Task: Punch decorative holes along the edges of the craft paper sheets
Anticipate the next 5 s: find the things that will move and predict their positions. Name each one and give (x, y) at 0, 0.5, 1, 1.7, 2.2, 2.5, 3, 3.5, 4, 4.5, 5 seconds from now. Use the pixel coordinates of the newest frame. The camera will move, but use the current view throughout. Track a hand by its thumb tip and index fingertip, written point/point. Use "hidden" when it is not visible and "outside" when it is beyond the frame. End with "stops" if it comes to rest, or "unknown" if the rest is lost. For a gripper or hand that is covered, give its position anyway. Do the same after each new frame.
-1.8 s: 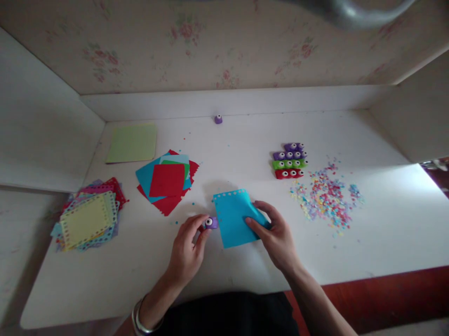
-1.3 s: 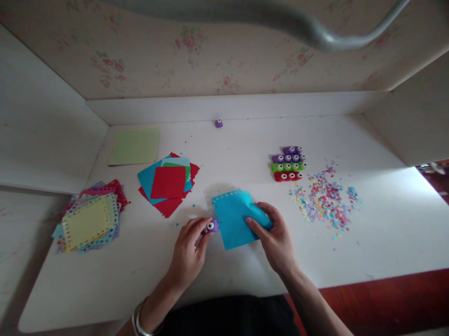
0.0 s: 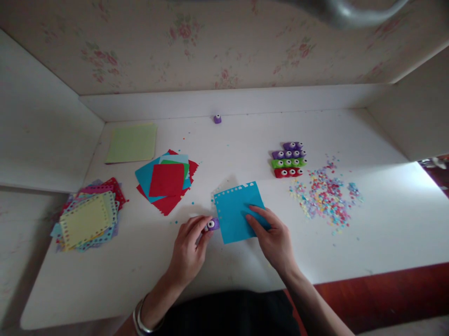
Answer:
blue paper sheet with punched edges: (240, 212) (239, 212) (232, 212) (231, 212) (233, 212) (234, 215) (232, 218) stops
small purple craft punch: (213, 224) (213, 225) (218, 227) (217, 228) (216, 227) (214, 226) (198, 231) (226, 232) (287, 141) (285, 144) (283, 146)
left hand: (209, 230)/(212, 218) (211, 231)/(213, 218) (217, 236)/(215, 220) (218, 235)/(216, 219) (221, 223)/(218, 229) (216, 224)/(218, 219) (199, 239)/(198, 224) (218, 245)/(217, 226) (212, 241)/(217, 232) (205, 240)/(214, 237) (205, 239)/(217, 233)
right hand: (249, 216)/(247, 209) (248, 216)/(246, 209) (241, 229)/(239, 212) (239, 231)/(236, 216) (239, 230)/(237, 215) (239, 231)/(237, 216) (239, 233)/(237, 218) (231, 238)/(224, 230) (283, 140)/(285, 140) (279, 139)/(282, 137) (219, 126)/(219, 115)

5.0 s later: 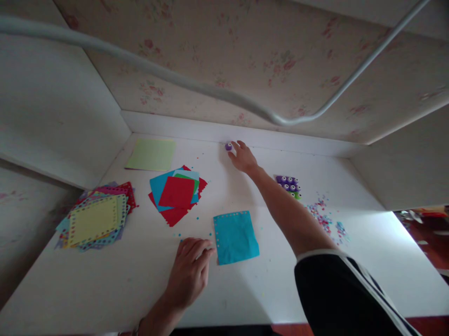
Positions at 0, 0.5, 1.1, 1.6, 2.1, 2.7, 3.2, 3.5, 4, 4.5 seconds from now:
blue paper sheet with punched edges: (236, 237) (236, 237) (236, 237) (239, 230) (241, 233) (249, 228) (246, 230) (246, 229) (244, 230) (241, 232)
small purple craft punch: (229, 147) (226, 147) (220, 200) (217, 243) (217, 240) (218, 240) (219, 241) (219, 241) (220, 242) (222, 245)
left hand: (208, 254)/(221, 250) (222, 260)/(229, 250) (211, 252)/(213, 237) (216, 251)/(218, 235) (216, 246)/(218, 234) (217, 246)/(217, 234) (219, 246)/(219, 236) (219, 247)/(219, 236) (220, 249)/(222, 238) (222, 251)/(223, 239)
right hand: (230, 153)/(232, 144) (225, 148)/(226, 141) (222, 201)/(217, 195) (234, 239)/(234, 216) (246, 232)/(246, 220) (255, 231)/(251, 226) (252, 233)/(248, 228) (252, 232)/(248, 227) (251, 234)/(247, 228) (248, 235)/(243, 230)

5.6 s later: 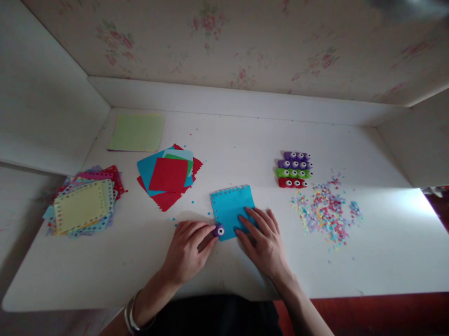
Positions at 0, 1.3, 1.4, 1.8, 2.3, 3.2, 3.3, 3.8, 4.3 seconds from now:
small purple craft punch: (219, 231) (214, 226) (206, 226) (199, 228) (219, 242) (283, 153) stops
left hand: (215, 238)/(217, 228) (216, 225)/(214, 228) (206, 225)/(205, 224) (198, 235)/(202, 223) (218, 254)/(217, 232) (204, 237)/(212, 231) (205, 237)/(213, 232) (208, 238)/(215, 233) (211, 236)/(217, 231)

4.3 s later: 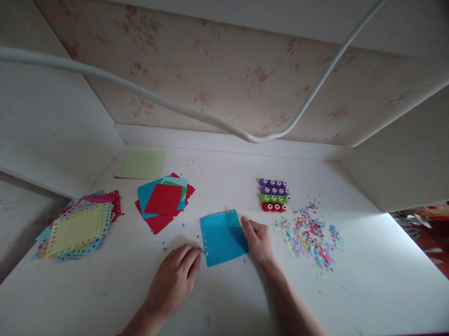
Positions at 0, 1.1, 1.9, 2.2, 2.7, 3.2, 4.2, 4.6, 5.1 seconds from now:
blue paper sheet with punched edges: (224, 237) (224, 237) (221, 235) (223, 233) (222, 230) (219, 226) (222, 231) stops
left hand: (199, 257)/(205, 252) outside/(249, 323) (236, 283)/(253, 272) (220, 250)/(227, 242) (228, 266)/(239, 258) (230, 275)/(246, 261) (230, 278)/(233, 280) (230, 268)/(229, 268) (228, 269)/(222, 271)
right hand: (243, 218)/(254, 236) (218, 250)/(222, 271) (239, 219)/(235, 232) (239, 212)/(235, 224) (236, 210)/(234, 220) (235, 212)/(235, 218) (234, 212)/(234, 219) (235, 210)/(234, 219) (247, 208)/(245, 223)

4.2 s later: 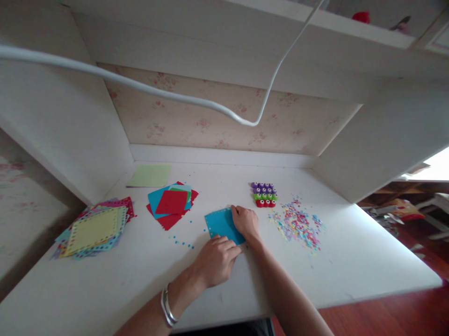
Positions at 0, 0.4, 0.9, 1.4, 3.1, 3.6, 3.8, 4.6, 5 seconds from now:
small purple craft punch: (261, 185) (261, 185) (261, 185) (261, 185) (253, 180) (222, 167) (218, 163) stops
small purple craft punch: (255, 185) (255, 185) (255, 185) (255, 185) (248, 180) (218, 167) (214, 162) stops
cluster of purple, green and red craft punches: (264, 195) (264, 195) (264, 195) (264, 195) (255, 190) (224, 175) (220, 171) stops
left hand: (236, 256)/(239, 258) (235, 246)/(234, 248) (234, 252)/(229, 255) (232, 247)/(229, 252) (256, 200)/(247, 182) (226, 186)/(219, 169) (222, 181)/(216, 166) (205, 220)/(206, 225) (205, 222)/(205, 226)
right hand: (233, 206)/(234, 215) (235, 204)/(234, 214) (244, 199)/(244, 214) (243, 199)/(245, 214) (265, 176)/(261, 177) (234, 162)/(230, 166) (231, 159)/(227, 162) (240, 222)/(241, 226) (245, 214)/(245, 216)

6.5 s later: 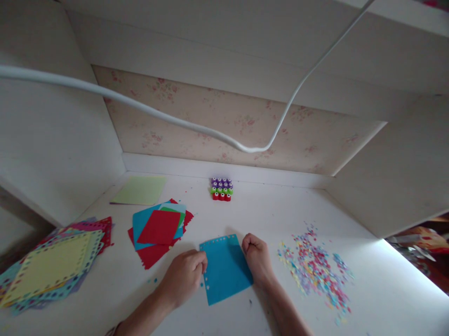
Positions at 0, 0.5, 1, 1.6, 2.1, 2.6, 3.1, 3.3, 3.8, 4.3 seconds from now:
blue paper sheet with punched edges: (225, 268) (225, 268) (225, 268) (226, 266) (227, 264) (227, 265) (226, 266) (227, 264) (226, 262) (227, 259)
right hand: (248, 251)/(245, 252) (248, 251)/(245, 252) (248, 252)/(245, 252) (248, 250)/(243, 251) (247, 250)/(240, 249) (247, 249)/(239, 248) stops

